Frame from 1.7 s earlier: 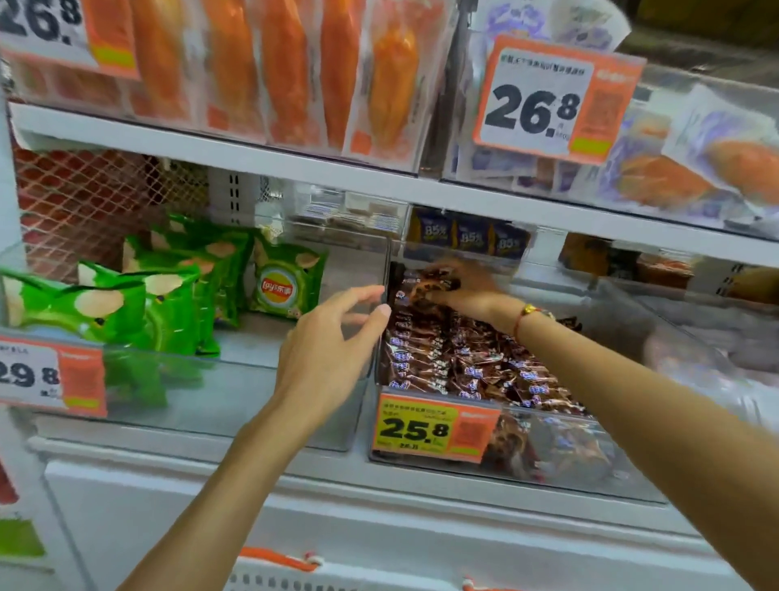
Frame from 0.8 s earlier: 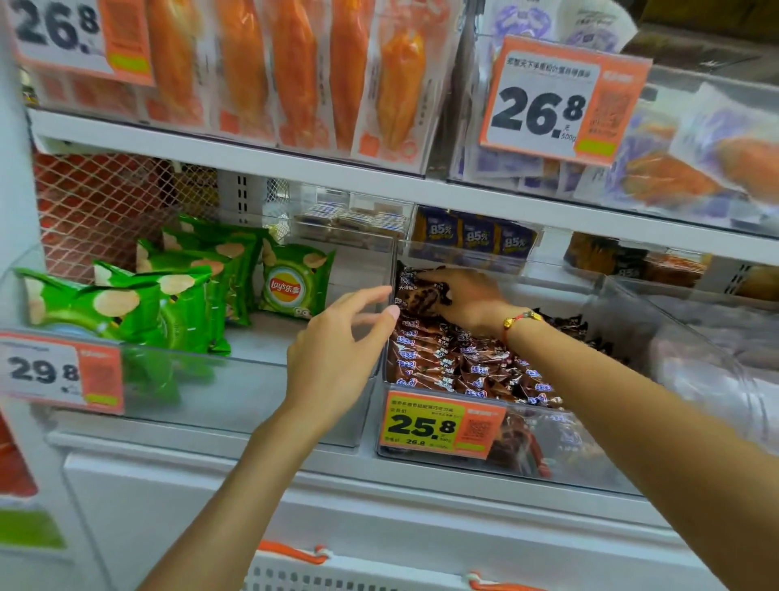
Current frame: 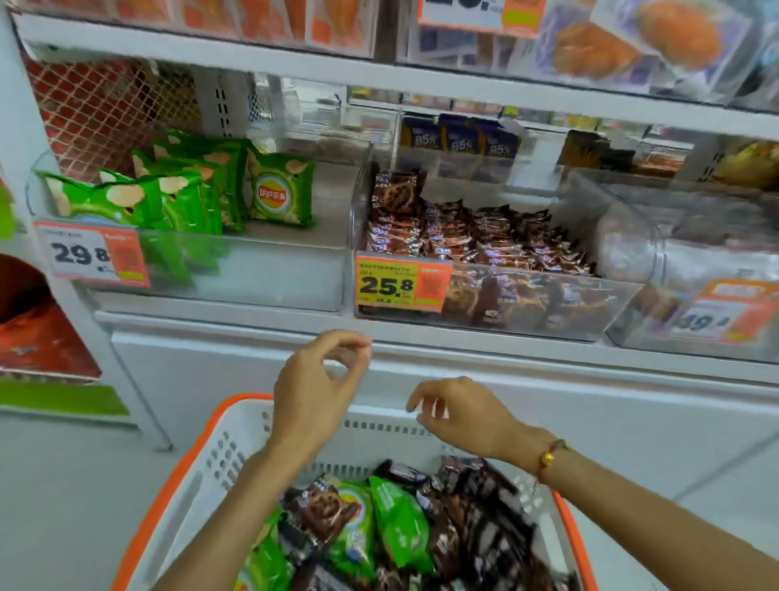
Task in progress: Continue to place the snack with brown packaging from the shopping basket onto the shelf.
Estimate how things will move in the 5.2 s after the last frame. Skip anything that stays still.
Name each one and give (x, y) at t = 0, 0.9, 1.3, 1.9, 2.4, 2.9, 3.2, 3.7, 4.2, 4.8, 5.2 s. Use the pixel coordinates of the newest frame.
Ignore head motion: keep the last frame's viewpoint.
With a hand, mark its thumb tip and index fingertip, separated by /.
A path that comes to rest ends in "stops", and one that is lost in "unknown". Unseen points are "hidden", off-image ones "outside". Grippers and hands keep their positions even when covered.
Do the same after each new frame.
brown cookie packet: (320, 508) (330, 520) (383, 413) (427, 218) (393, 195) stops
left hand: (367, 352)/(372, 347) (329, 501)/(325, 490) (374, 401)/(367, 393) (353, 209)/(352, 196) (363, 206)/(362, 177) (364, 205)/(362, 176) (365, 206)/(364, 178) (365, 210)/(358, 179) (381, 413)/(389, 402) (404, 569)/(403, 523) (408, 539)/(412, 512)
right hand: (418, 415)/(406, 411) (372, 502)/(368, 484) (385, 411)/(383, 401) (435, 210)/(432, 203) (396, 194)/(394, 179) (397, 201)/(388, 170) (393, 209)/(382, 182) (423, 229)/(415, 198) (452, 439)/(443, 422) (491, 531)/(487, 491) (494, 525)/(482, 513)

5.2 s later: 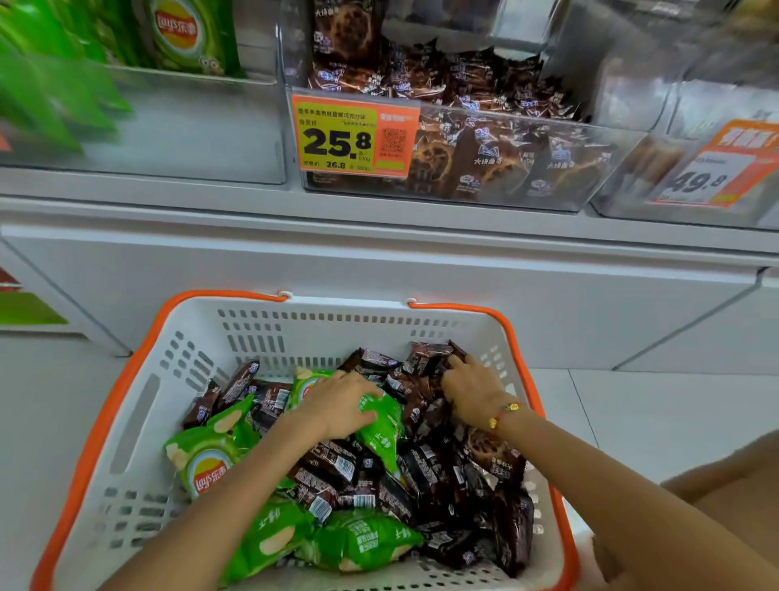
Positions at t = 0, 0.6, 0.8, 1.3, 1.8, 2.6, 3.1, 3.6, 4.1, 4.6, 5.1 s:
brown cookie packet: (453, 380) (411, 338) (397, 304) (372, 255) (416, 198) (374, 38) (351, 50) (347, 40) (347, 43) (344, 33) (344, 33)
left hand: (380, 411)/(384, 389) (396, 323)/(381, 299) (396, 335)/(391, 284) (380, 249)/(383, 246) (387, 206)/(383, 196) (285, 33)/outside (287, 41)/outside (285, 33)/outside (289, 36)/outside (349, 179)/(345, 154) (402, 422)/(401, 397)
right hand: (461, 394)/(451, 385) (401, 309)/(410, 303) (395, 276)/(406, 281) (408, 218)/(403, 232) (404, 218)/(423, 195) (363, 14)/outside (346, 40)/outside (329, 28)/outside (362, 44)/outside (436, 240)/(426, 238) (433, 401)/(418, 367)

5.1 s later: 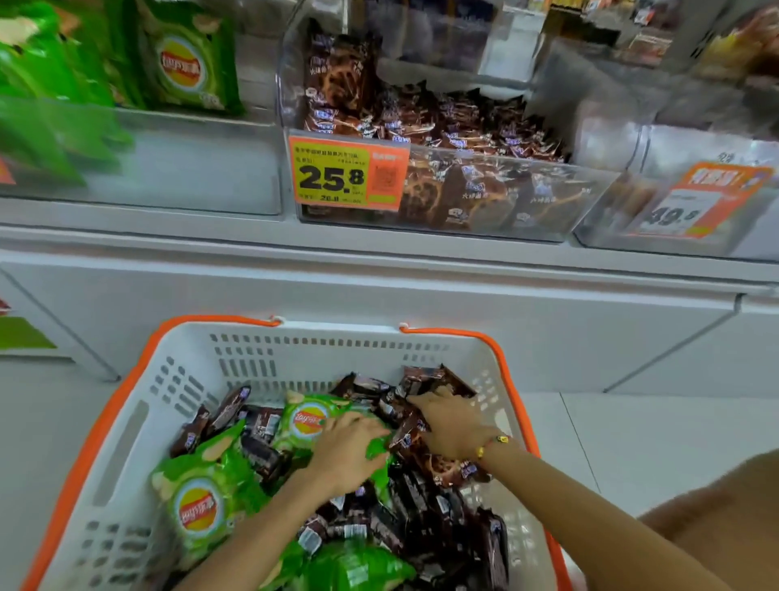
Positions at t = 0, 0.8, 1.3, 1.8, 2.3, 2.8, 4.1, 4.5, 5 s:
brown cookie packet: (411, 433) (392, 337) (364, 64) (336, 73) (333, 86) (341, 89) stops
brown cookie packet: hidden hidden hidden hidden hidden hidden (429, 418) (415, 346) (392, 276)
left hand: (394, 449)/(393, 424) (372, 336)/(377, 332) (318, 100)/(308, 62) (290, 90)/(283, 34) (292, 90)/(284, 32) (290, 90)/(279, 32) (358, 448)/(371, 421) (374, 327)/(373, 327) (366, 287)/(380, 280)
right hand: (425, 428)/(410, 393) (391, 342)/(395, 331) (387, 110)/(369, 58) (347, 84)/(332, 53) (333, 91)/(314, 56) (358, 81)/(332, 33) (437, 419)/(417, 401) (412, 334)/(412, 332) (407, 334)/(382, 256)

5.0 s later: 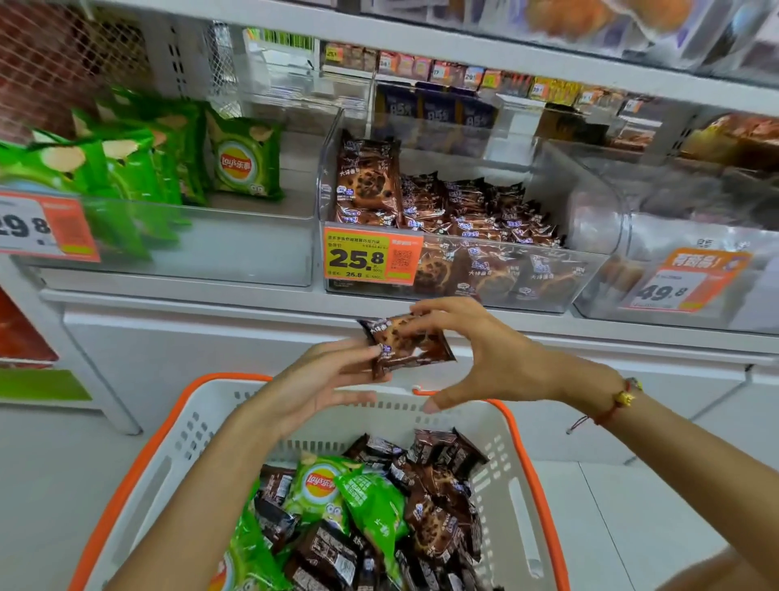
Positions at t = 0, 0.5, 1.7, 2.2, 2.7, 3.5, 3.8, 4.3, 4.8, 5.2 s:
brown cookie packet: (407, 341) (418, 324) (365, 192) stops
brown cookie packet: (433, 526) (433, 526) (433, 526) (433, 526) (433, 526) (428, 517) (443, 537) (427, 441) (410, 345) (396, 212)
left hand: (384, 353)/(396, 345) (383, 325)/(406, 310) (321, 196)/(321, 161) (319, 199)/(319, 160) (372, 356)/(381, 339) (386, 518)/(379, 481) (385, 518)/(392, 491) (417, 451)/(420, 454) (404, 349)/(405, 340) (374, 217)/(367, 205)
right hand: (420, 397)/(398, 325) (423, 311)/(411, 290) (363, 186)/(351, 159) (377, 189)/(359, 148) (444, 388)/(431, 382) (433, 534)/(438, 508) (447, 544)/(450, 517) (428, 471)/(422, 423) (422, 342)/(416, 337) (414, 215)/(411, 190)

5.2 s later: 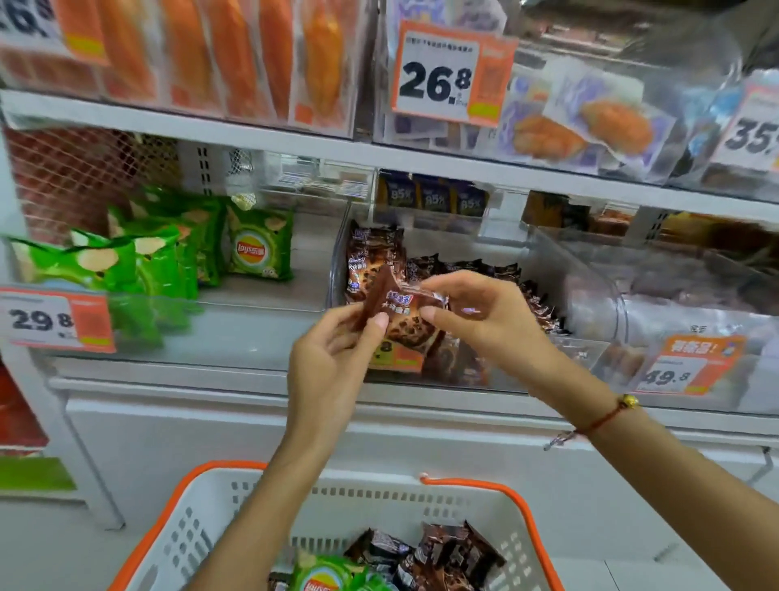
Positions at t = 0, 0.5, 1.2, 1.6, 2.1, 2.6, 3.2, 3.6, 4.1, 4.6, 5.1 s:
brown cookie packet: (405, 313) (372, 279) (369, 283) (370, 283) (370, 283) (370, 283) (370, 283) (370, 283) (370, 283) hidden hidden
brown cookie packet: hidden hidden hidden hidden hidden outside (405, 512) (409, 421) (407, 333) (372, 278) (378, 287)
left hand: (383, 312)/(377, 301) (331, 283)/(333, 258) (337, 303)/(336, 258) (339, 324)/(335, 292) (377, 533)/(390, 516) outside (394, 522)/(399, 481) (406, 429)/(407, 404) (398, 348)/(387, 323) (363, 277)/(369, 241) (348, 266)/(365, 258)
right hand: (420, 309)/(417, 287) (377, 269)/(372, 250) (378, 297)/(357, 257) (421, 322)/(411, 299) (463, 551)/(445, 550) outside/(419, 582) (399, 508)/(430, 518) (425, 386)/(414, 393) (418, 331)/(412, 301) (368, 283)/(376, 268) (387, 289)/(383, 268)

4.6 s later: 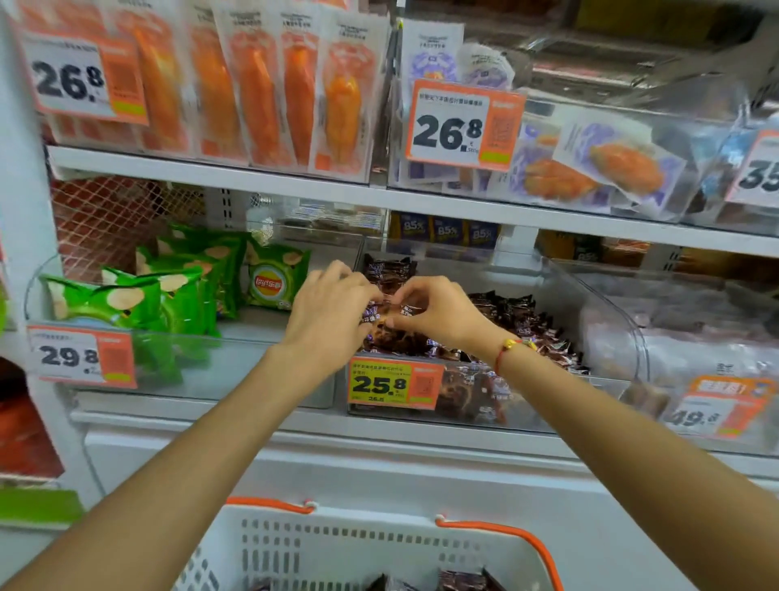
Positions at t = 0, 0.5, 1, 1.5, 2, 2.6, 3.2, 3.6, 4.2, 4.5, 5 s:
brown cookie packet: outside outside outside outside outside outside (448, 474) (439, 415) (406, 324) (406, 328) (397, 330)
left hand: (378, 316)/(384, 281) (363, 305)/(380, 296) (398, 317)/(408, 296) (388, 579)/(396, 561) outside outside/(389, 586) (398, 426)/(408, 465) (418, 417)/(418, 396) (390, 313)/(398, 287) (393, 314)/(402, 290) (381, 326)/(381, 306)
right hand: (383, 322)/(391, 306) (401, 327)/(398, 306) (432, 349)/(431, 309) outside outside/(401, 566) outside (476, 463)/(455, 437) (509, 389)/(480, 347) (412, 320)/(418, 303) (417, 321)/(422, 302) (397, 326)/(398, 313)

